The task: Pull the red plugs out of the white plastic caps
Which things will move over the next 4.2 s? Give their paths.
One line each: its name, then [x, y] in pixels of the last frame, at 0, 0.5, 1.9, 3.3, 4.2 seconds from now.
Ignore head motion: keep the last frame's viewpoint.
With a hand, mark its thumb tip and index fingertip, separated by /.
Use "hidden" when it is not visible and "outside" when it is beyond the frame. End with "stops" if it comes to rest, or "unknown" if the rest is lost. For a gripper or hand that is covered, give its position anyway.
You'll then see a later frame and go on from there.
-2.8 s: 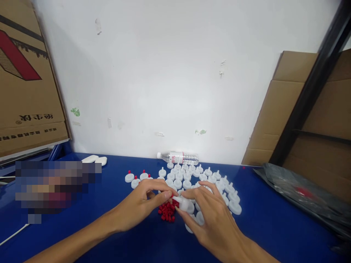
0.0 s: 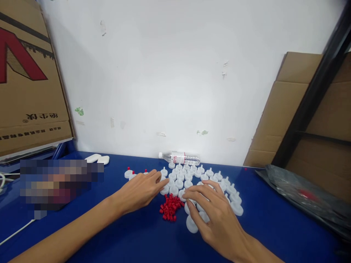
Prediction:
white plastic cap: [173, 190] [177, 192] [187, 198] [184, 211] [154, 180]
small red plug: hidden hidden [177, 192] [175, 206] [152, 177]
left hand: [156, 186]/[163, 186] [165, 190]/[174, 193] [177, 191]/[181, 194] [174, 203]/[172, 220] [155, 179]/[150, 184]
right hand: [194, 201]/[183, 200] [183, 208]/[180, 182] [186, 206]/[181, 188] [183, 216]/[174, 195] [189, 204]/[178, 193]

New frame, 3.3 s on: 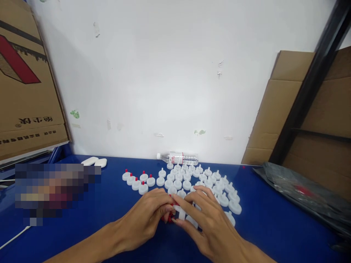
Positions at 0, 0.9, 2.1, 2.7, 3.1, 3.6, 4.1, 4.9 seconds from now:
white plastic cap: [181, 212] [151, 181] hidden hidden hidden hidden hidden [152, 178]
white plastic cap: [172, 191] [172, 191] [172, 191] [187, 196] [186, 198] [185, 199] [186, 199] [184, 202]
small red plug: [172, 207] [150, 178] hidden hidden hidden hidden hidden [152, 173]
left hand: [171, 205]/[170, 221] [153, 181]/[148, 186] [165, 187]/[167, 186] [167, 196]/[174, 198] [170, 198]/[172, 201] [169, 197]/[171, 199] [173, 190]/[173, 193] [173, 197]/[172, 213]
right hand: [180, 217]/[171, 196] [187, 205]/[175, 194] [182, 207]/[176, 186] [186, 199]/[182, 187] [186, 201]/[179, 190] [185, 202]/[179, 190] [185, 202]/[179, 190] [186, 208]/[180, 191]

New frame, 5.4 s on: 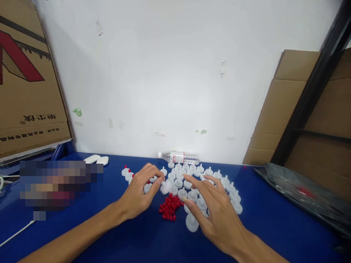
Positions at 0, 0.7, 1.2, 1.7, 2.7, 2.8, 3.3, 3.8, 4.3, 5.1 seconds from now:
white plastic cap: [183, 194] [183, 194] [183, 194] [186, 198] [185, 200] stops
small red plug: hidden hidden [156, 199] [156, 199] [156, 199] hidden hidden hidden [173, 190] [176, 193]
left hand: [163, 177]/[165, 183] [153, 187]/[176, 182] [163, 182]/[164, 184] [160, 183]/[147, 194] [136, 181]/[131, 188] [139, 184]/[132, 191] [148, 188]/[141, 199] [160, 197]/[156, 206] [173, 191]/[177, 191] [178, 193]/[179, 195]
right hand: [187, 198]/[184, 176] [192, 198]/[182, 195] [189, 198]/[181, 192] [186, 204]/[179, 190] [185, 207]/[178, 194] stops

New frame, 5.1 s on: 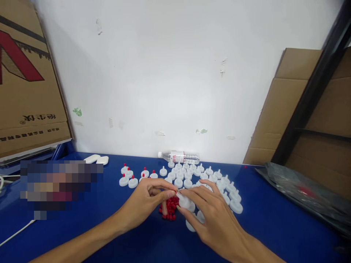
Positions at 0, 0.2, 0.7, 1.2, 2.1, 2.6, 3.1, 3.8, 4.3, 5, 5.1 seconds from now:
white plastic cap: [184, 201] [185, 200] [183, 206] [180, 196] hidden hidden hidden hidden hidden [153, 183] [153, 183]
white plastic cap: hidden hidden hidden hidden [182, 194] [183, 195] [186, 193] [186, 194] [186, 197] [186, 204] [186, 204]
small red plug: [176, 193] [176, 194] [177, 198] [172, 193] hidden hidden hidden hidden hidden [153, 178] [153, 178]
small red plug: hidden hidden hidden hidden hidden hidden hidden [167, 192] [176, 196] stops
left hand: [178, 193]/[179, 195] [179, 197]/[179, 199] [173, 199]/[172, 213] [170, 194]/[172, 200] [156, 179]/[166, 172] [165, 183]/[166, 186] [170, 190]/[178, 187] [166, 192]/[168, 196] [173, 197]/[181, 196] [174, 196]/[173, 212] [175, 195]/[175, 210]
right hand: [183, 207]/[177, 195] [184, 207]/[179, 185] [183, 209]/[175, 197] [179, 209]/[176, 186] [189, 201]/[179, 191] [188, 202]/[178, 194] [186, 198]/[185, 186] [187, 197]/[184, 187] [185, 204]/[180, 189] [184, 210]/[178, 193] [183, 209]/[179, 192]

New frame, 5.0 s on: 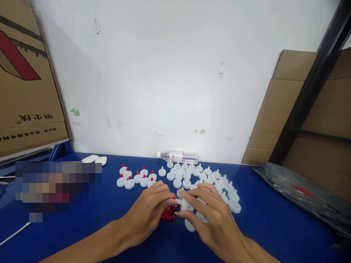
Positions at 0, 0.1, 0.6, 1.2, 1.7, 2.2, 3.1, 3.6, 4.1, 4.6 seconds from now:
white plastic cap: [185, 205] [185, 204] [169, 190] [157, 180] hidden hidden hidden hidden hidden hidden
white plastic cap: hidden hidden [182, 194] [182, 194] [182, 194] [182, 194] [185, 196] [185, 196] [186, 199] [186, 203]
small red plug: hidden hidden hidden hidden hidden hidden hidden hidden [178, 190] [176, 198]
left hand: [173, 197]/[172, 212] [174, 196]/[174, 211] [159, 181]/[166, 184] [152, 178]/[161, 177] [154, 181]/[167, 173] [168, 188]/[179, 181] [174, 196]/[175, 199] [174, 183]/[179, 181] [178, 190]/[180, 191] [177, 196]/[179, 207]
right hand: [183, 210]/[178, 193] [182, 209]/[178, 192] [193, 196]/[187, 203] [190, 200]/[185, 209] [190, 202]/[184, 211] [182, 204]/[182, 180] [186, 199]/[181, 190] [185, 199]/[181, 192] [183, 203]/[180, 193] [185, 206]/[179, 191]

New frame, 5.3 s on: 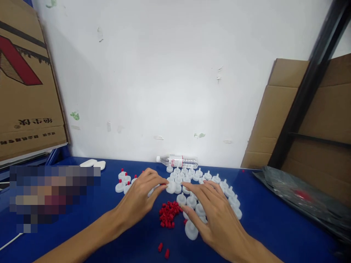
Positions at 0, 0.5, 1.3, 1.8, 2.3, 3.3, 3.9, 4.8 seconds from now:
white plastic cap: [171, 187] [160, 192] stops
white plastic cap: [191, 231] [191, 231] [191, 237] [186, 219] [184, 218] [184, 221] [183, 228] [182, 221]
small red plug: [160, 247] [160, 247] [165, 244] [173, 222] [176, 208] [176, 214] [176, 212] [176, 211]
left hand: [166, 186]/[171, 186] [157, 187]/[168, 187] [166, 253]/[170, 244] [169, 228]/[172, 228] [175, 205]/[178, 208] [174, 214]/[176, 215] [177, 222]/[175, 238] [173, 212]/[171, 224]
right hand: [186, 206]/[182, 187] [186, 213]/[187, 215] [188, 252]/[192, 238] [186, 227]/[182, 220] [182, 225]/[177, 212] [182, 229]/[177, 219] [184, 233]/[181, 233] [177, 232]/[176, 211]

